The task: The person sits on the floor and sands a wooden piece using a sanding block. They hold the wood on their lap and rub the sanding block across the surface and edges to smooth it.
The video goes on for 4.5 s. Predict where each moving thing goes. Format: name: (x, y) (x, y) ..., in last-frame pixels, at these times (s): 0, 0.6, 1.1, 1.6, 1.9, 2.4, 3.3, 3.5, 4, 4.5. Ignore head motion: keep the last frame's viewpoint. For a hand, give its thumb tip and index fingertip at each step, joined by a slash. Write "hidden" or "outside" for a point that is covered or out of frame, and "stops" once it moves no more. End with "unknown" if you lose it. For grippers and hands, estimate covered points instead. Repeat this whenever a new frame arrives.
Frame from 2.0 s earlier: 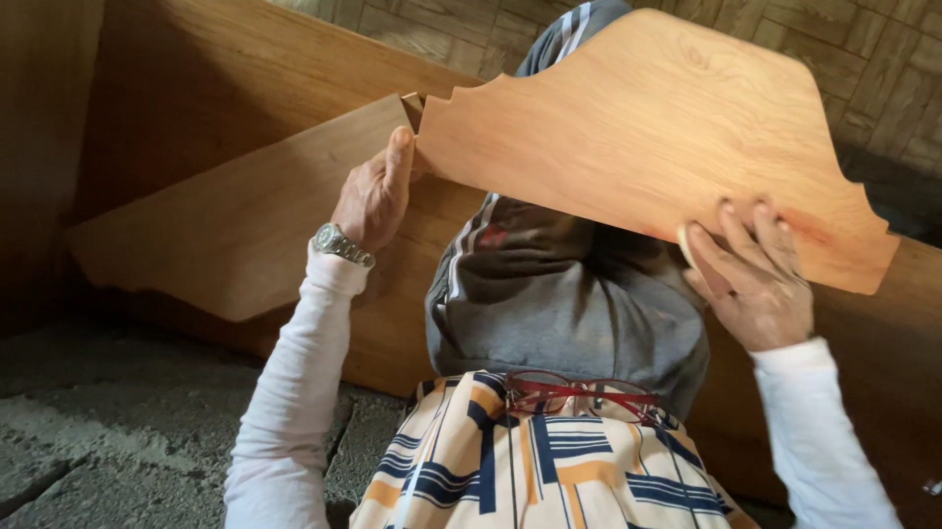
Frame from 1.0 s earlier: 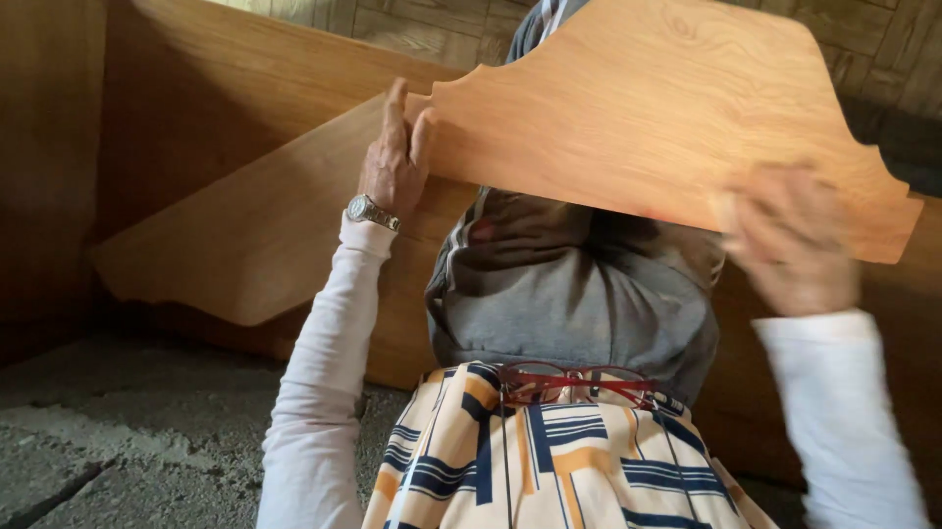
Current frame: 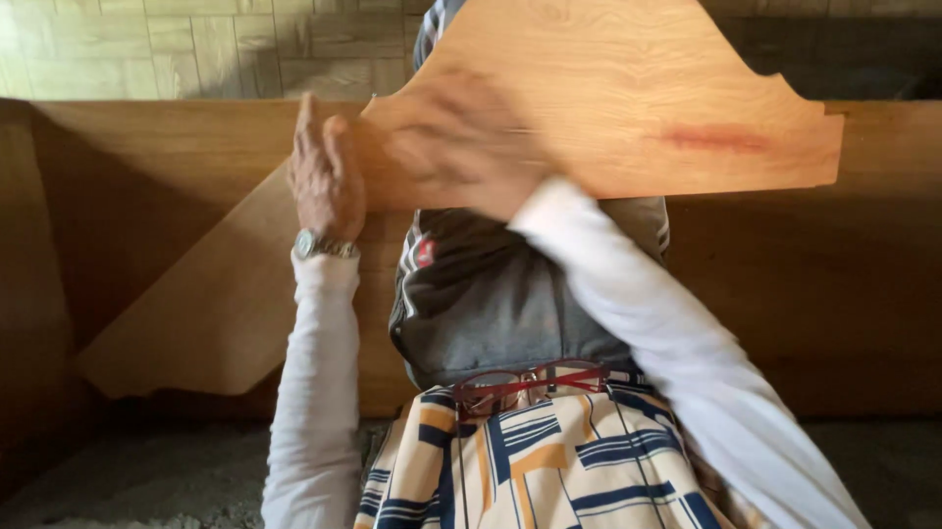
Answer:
shaped wooden panel with red streak: (596, 103) (557, 111) (569, 103) (568, 109) (561, 111) (581, 113) (563, 106) (566, 106) (575, 105) (550, 101)
sanding block: (442, 125) (606, 132) (364, 121) (795, 146) (654, 101) (397, 105) (707, 107) (522, 71) (566, 61) (831, 116)
left hand: (330, 127)/(308, 98) (260, 119)/(300, 91) (299, 124)/(311, 101) (317, 118)/(324, 105) (313, 122)/(312, 105) (352, 133)/(326, 104) (367, 88)/(371, 57) (359, 88)/(365, 55) (414, 97)/(408, 82) (407, 93)/(399, 92)
right hand: (412, 183)/(400, 143) (566, 159)/(572, 133) (376, 178)/(324, 139) (734, 165)/(763, 121) (612, 127)/(617, 88) (381, 169)/(356, 115) (649, 125)/(667, 84) (492, 116)/(483, 79) (536, 76)/(531, 43) (778, 120)/(817, 85)

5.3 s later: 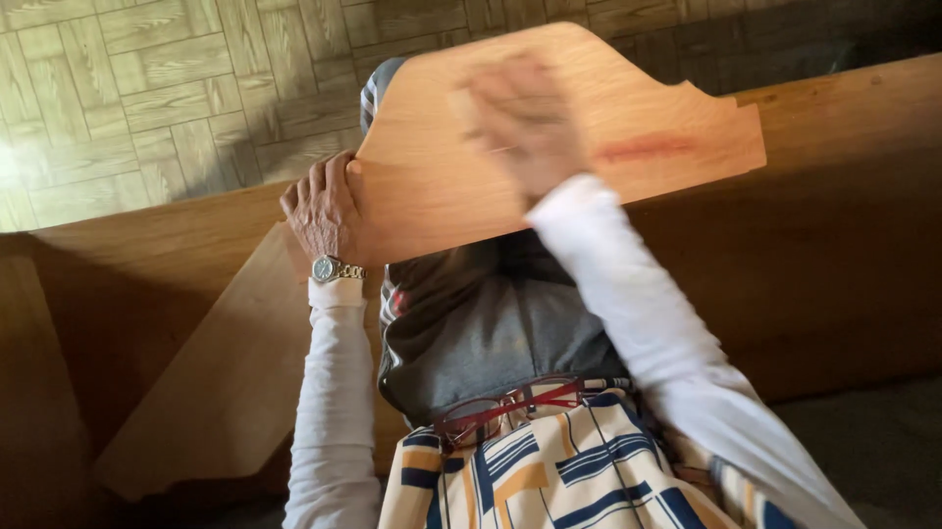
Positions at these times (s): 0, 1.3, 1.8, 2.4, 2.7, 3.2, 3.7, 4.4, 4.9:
sanding block: (503, 97) (578, 76) (635, 96) (389, 125) (464, 59) (612, 59) (389, 81) (615, 142) (454, 208)
right hand: (474, 131)/(468, 112) (534, 114)/(538, 82) (594, 121)/(591, 79) (360, 178)/(342, 128) (439, 102)/(425, 61) (558, 73)/(578, 24) (362, 119)/(350, 82) (568, 171)/(584, 123) (432, 263)/(417, 215)

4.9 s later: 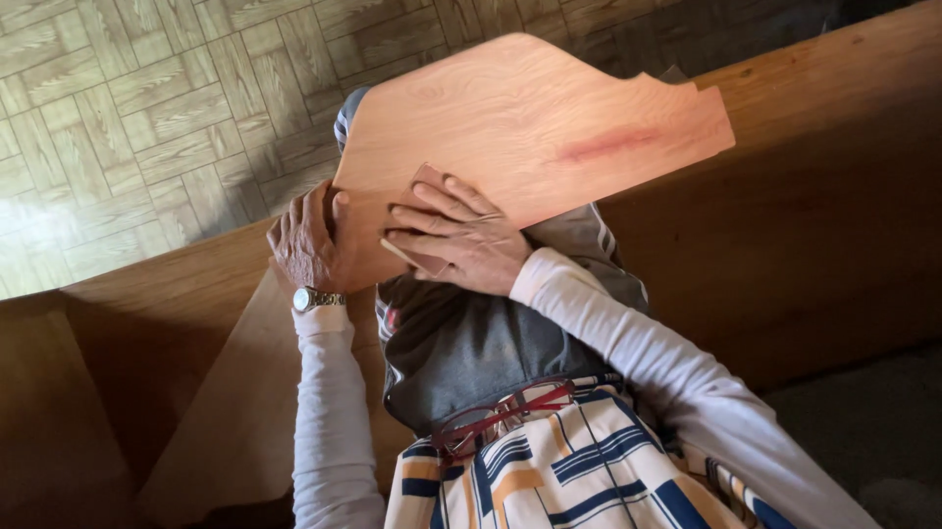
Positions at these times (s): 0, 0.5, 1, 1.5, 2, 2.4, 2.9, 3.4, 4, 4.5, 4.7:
shaped wooden panel with red streak: (489, 154) (487, 150) (482, 152) (486, 150) (484, 152) (489, 149) (475, 151) (465, 162) stops
sanding block: (427, 220) (687, 126) (512, 160) (599, 128) (613, 161) (453, 218) (688, 155) (523, 226) (679, 157) (531, 225) (448, 261)
right hand: (412, 276)/(392, 232) (634, 152)/(647, 105) (489, 194)/(481, 170) (559, 154)/(568, 101) (575, 191)/(591, 141) (436, 275)/(422, 206) (647, 192)/(668, 128) (506, 275)/(499, 213) (646, 189)/(666, 139) (514, 268)/(505, 223) (444, 306)/(422, 260)

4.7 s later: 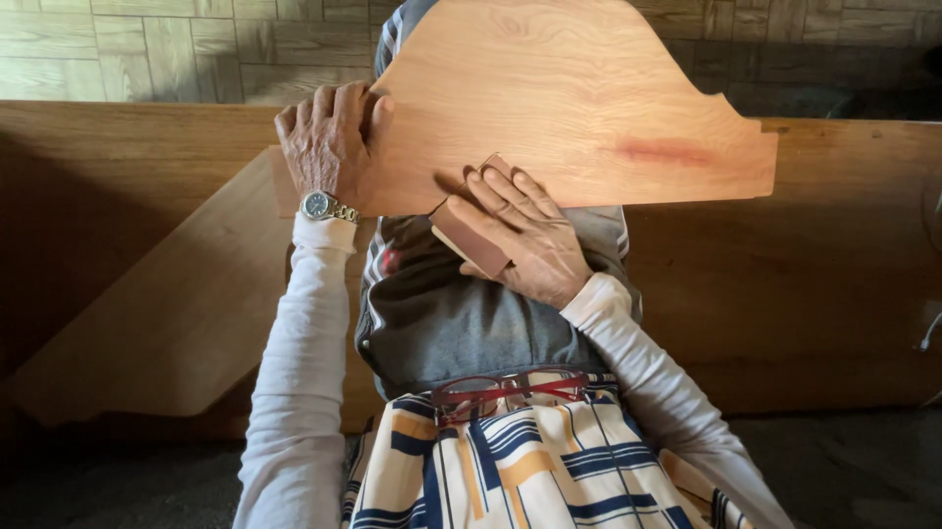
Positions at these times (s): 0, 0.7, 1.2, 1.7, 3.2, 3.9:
sanding block: (480, 216) (754, 190) (483, 217) (724, 175) (759, 154) (547, 106)
right hand: (459, 262)/(455, 206) (716, 202)/(741, 170) (467, 251)/(454, 211) (680, 196)/(702, 159) (712, 163)/(743, 131) (502, 130)/(503, 101)

